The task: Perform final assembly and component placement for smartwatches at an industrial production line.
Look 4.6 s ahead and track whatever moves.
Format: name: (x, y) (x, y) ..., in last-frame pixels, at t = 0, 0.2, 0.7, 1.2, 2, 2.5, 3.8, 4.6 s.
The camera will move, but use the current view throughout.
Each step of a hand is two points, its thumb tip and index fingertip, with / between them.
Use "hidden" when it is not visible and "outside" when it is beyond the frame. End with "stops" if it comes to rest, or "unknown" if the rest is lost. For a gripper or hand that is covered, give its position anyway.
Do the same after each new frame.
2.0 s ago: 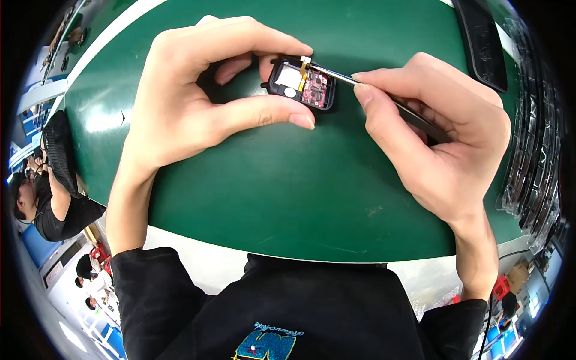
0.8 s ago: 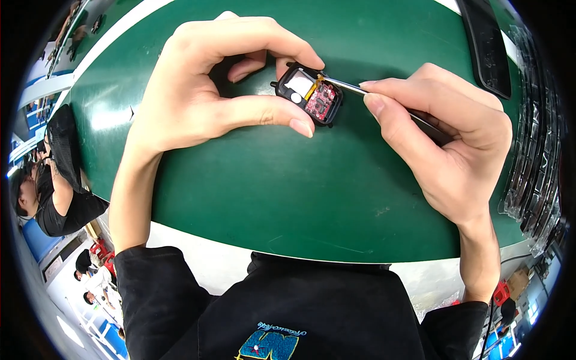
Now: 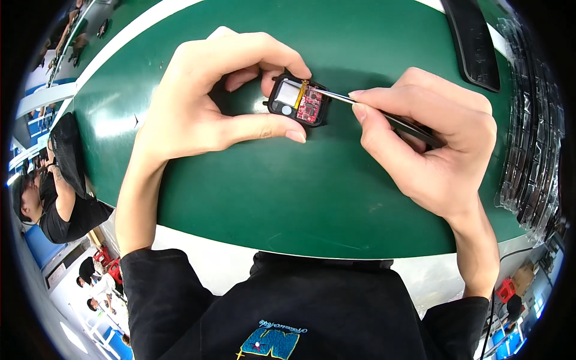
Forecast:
metal tweezers: (373, 112) (395, 80) (384, 56) (362, 63) (390, 68) (408, 51) (376, 97) (370, 94)
open black smartwatch case with red circuit board: (298, 101) (297, 100) (537, 139) (557, 166) (559, 175) (559, 175) hidden hidden
open black smartwatch case with red circuit board: hidden hidden hidden hidden (125, 17) (329, 78) (311, 94) (311, 89)
left hand: (287, 144)/(297, 73) (284, 134)/(300, 74) (499, 166)/(540, 82) unknown
right hand: (374, 109)/(362, 95) (387, 83)/(383, 68) (394, 71)/(388, 53) (359, 70)/(351, 70) (382, 65)/(378, 54) (407, 51)/(398, 41) (369, 99)/(362, 85) (372, 100)/(361, 76)

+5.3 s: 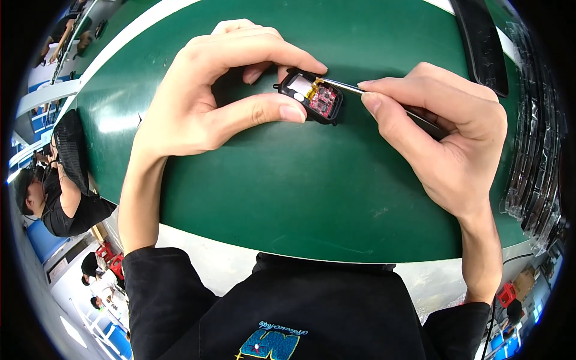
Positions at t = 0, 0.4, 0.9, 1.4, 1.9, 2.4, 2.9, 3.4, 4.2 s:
metal tweezers: (382, 100) (390, 98) (384, 106) (379, 107) (379, 115) (379, 117) (375, 115) (377, 117) (376, 121)
open black smartwatch case with red circuit board: (311, 96) (313, 95) (317, 94) (310, 100) (307, 108) (308, 111) (304, 112) stops
left hand: (292, 138)/(307, 69) (289, 135)/(308, 68) (281, 127)/(303, 65) (276, 137)/(294, 65) (278, 147)/(293, 75) (281, 151)/(298, 84) (274, 150)/(294, 84) (276, 147)/(292, 81) (271, 149)/(292, 82)
right hand: (377, 103)/(368, 87) (392, 104)/(381, 87) (383, 105)/(374, 85) (384, 109)/(374, 94) (385, 120)/(370, 104) (382, 118)/(367, 102) (380, 120)/(365, 104) (377, 117)/(368, 102) (377, 121)/(365, 106)

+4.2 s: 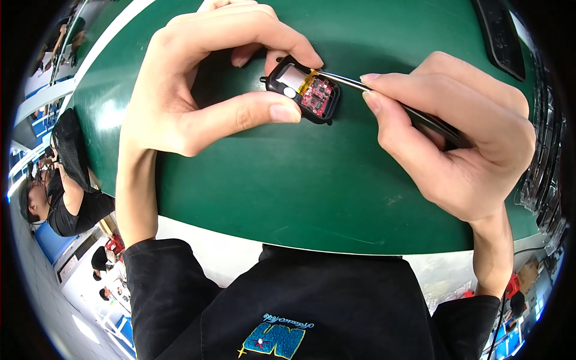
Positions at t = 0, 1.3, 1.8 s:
metal tweezers: (391, 99) (429, 59) hidden
open black smartwatch case with red circuit board: (303, 89) (310, 87) (491, 54)
left hand: (270, 132)/(291, 57) (291, 120)/(311, 56) unknown
right hand: (391, 99)/(377, 81) (419, 56)/(419, 46) (390, 50)/(389, 51)

